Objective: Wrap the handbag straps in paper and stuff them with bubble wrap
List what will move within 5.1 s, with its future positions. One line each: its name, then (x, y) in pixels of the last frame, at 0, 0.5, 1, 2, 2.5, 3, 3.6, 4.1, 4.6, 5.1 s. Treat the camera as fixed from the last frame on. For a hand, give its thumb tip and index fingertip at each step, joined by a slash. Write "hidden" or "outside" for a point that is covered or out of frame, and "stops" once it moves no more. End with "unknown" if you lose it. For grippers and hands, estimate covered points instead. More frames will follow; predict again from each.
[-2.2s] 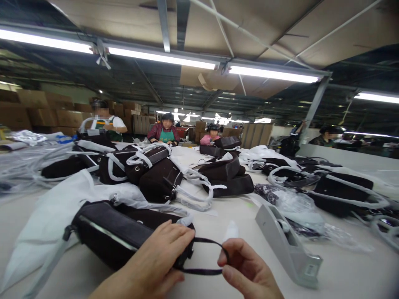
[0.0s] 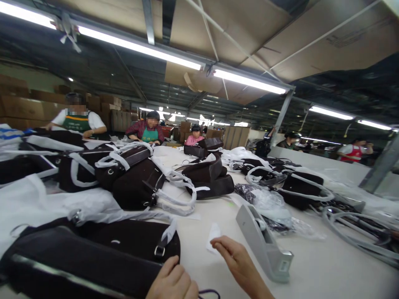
black handbag: (94, 262) (102, 255) (97, 261) (90, 269) (91, 267) (89, 269) (98, 262) (99, 256) (94, 255) (98, 259)
white paper sleeve: (214, 236) (213, 239) (219, 238) (209, 231) (208, 233) (212, 229) (216, 225) (222, 222) (213, 234) (198, 242)
white paper sleeve: hidden hidden (224, 249) (198, 263) (212, 275) (219, 278) stops
right hand: (213, 245)/(208, 251) (215, 245)/(211, 239) (222, 226)/(221, 231) (212, 225)/(213, 228) (210, 227)/(213, 231) (216, 226)/(216, 228) (222, 221)/(222, 221) (229, 221)/(225, 221) (217, 224)/(213, 230) (199, 236)/(196, 248)

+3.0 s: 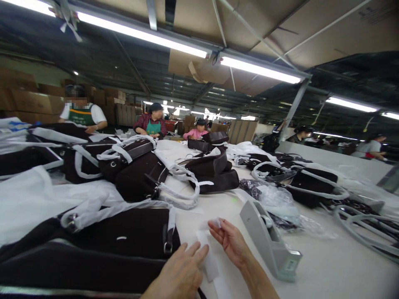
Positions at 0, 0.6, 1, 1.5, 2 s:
black handbag: (90, 257) (98, 252) (98, 247) (92, 247) (97, 251)
white paper sleeve: (214, 224) (218, 220) (225, 218) (215, 230) (198, 238)
left hand: (202, 286)/(197, 283) (199, 277)/(199, 279) (192, 271)/(196, 278) (192, 263)/(201, 271) (198, 254)/(203, 264)
right hand: (218, 221)/(219, 223) (225, 216)/(225, 216) (233, 217)/(228, 216) (219, 220)/(215, 225) (201, 232)/(197, 243)

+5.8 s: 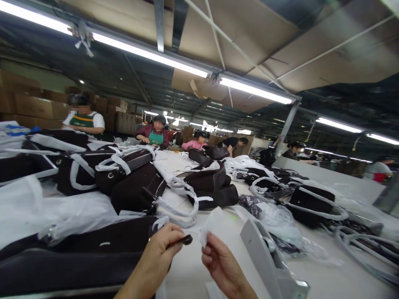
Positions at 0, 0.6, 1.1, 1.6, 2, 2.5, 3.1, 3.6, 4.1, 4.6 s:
black handbag: (81, 262) (86, 269) (85, 268) (83, 269) (81, 270) (80, 271) (80, 272) (79, 273) (77, 275) (68, 281)
white paper sleeve: (211, 225) (215, 229) (218, 239) (210, 239) (209, 232) (209, 236) (213, 234) (211, 237) (207, 247) (210, 250)
left hand: (185, 243)/(188, 250) (189, 253)/(189, 270) (188, 255)/(190, 270) (187, 251)/(189, 263) (187, 249)/(189, 261) (187, 252)/(189, 264) (186, 257)/(190, 271) (187, 258)/(190, 272) (192, 256)/(189, 280) (168, 291)/(178, 260)
right hand: (207, 233)/(202, 241) (212, 237)/(203, 233) (208, 241)/(206, 245) (208, 239)/(206, 243) (209, 240)/(203, 247) (208, 240)/(203, 242) (210, 239)/(206, 238) (206, 243)/(198, 241) (195, 259)/(192, 254) (195, 255)/(192, 256)

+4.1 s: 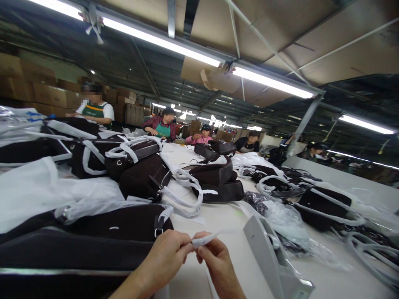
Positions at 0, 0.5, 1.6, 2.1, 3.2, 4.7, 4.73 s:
black handbag: (87, 249) (80, 254) (76, 253) (81, 254) (86, 254) (91, 246) (92, 245)
white paper sleeve: (211, 238) (213, 241) (208, 238) (204, 245) (196, 262) (206, 227) (206, 226)
left hand: (194, 244)/(191, 266) (170, 274)/(181, 247) (176, 257)/(186, 248) (166, 267)/(186, 251) (172, 256)/(176, 261) (170, 234)/(185, 229) (170, 234)/(186, 229)
right hand: (198, 248)/(195, 243) (198, 244)/(195, 244) (197, 247)/(197, 240) (185, 252)/(184, 252) (173, 257)/(176, 255) (182, 232)/(188, 225) (182, 231)/(187, 225)

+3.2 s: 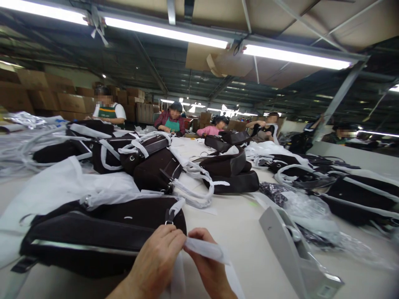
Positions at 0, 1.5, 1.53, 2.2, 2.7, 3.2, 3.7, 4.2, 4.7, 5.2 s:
black handbag: (105, 237) (109, 230) (110, 229) (108, 229) (108, 231) (108, 236) (108, 233) (108, 231) (106, 234) (103, 233)
white paper sleeve: (206, 249) (214, 216) (214, 216) (192, 210) (192, 218) (194, 224) (212, 248) (197, 235) (193, 228) (191, 223)
left hand: (181, 242)/(186, 247) (179, 222)/(193, 218) (179, 222)/(194, 218) (179, 216)/(192, 213) (180, 228)/(190, 222) (184, 229)/(191, 229) (187, 238)/(192, 244) (187, 233)/(192, 238) (189, 227)/(191, 235) (183, 244)/(192, 230)
right hand: (183, 243)/(186, 241) (190, 220)/(196, 214) (190, 219)/(195, 214) (205, 223)/(193, 216) (201, 218)/(194, 223) (200, 224)/(197, 230) (198, 232)/(201, 245) (194, 226)/(196, 237) (197, 225)/(196, 233) (196, 228)/(192, 234)

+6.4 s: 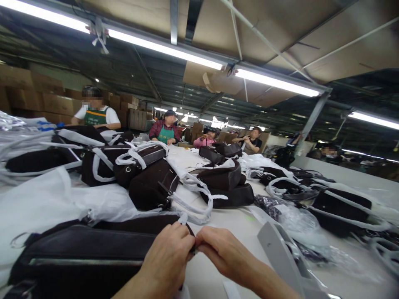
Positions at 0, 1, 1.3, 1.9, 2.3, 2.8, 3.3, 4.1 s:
black handbag: (103, 259) (102, 249) (100, 247) (99, 254) (101, 252) (102, 246) (145, 229) (143, 229)
white paper sleeve: hidden (216, 248) (205, 240) (200, 238) (202, 241) (202, 243) (211, 239) (207, 237)
left hand: (188, 250)/(195, 254) (184, 244)/(196, 247) (183, 244)/(195, 244) (189, 249)/(196, 243) (193, 244)/(199, 249) (190, 245)/(194, 253) (191, 244)/(193, 251) (191, 242)/(194, 250)
right hand: (199, 244)/(198, 252) (201, 240)/(200, 229) (206, 251)/(198, 229) (203, 240)/(198, 237) (203, 242)/(201, 239) (205, 243)/(201, 221) (319, 263)/(329, 274) (310, 259)/(313, 258)

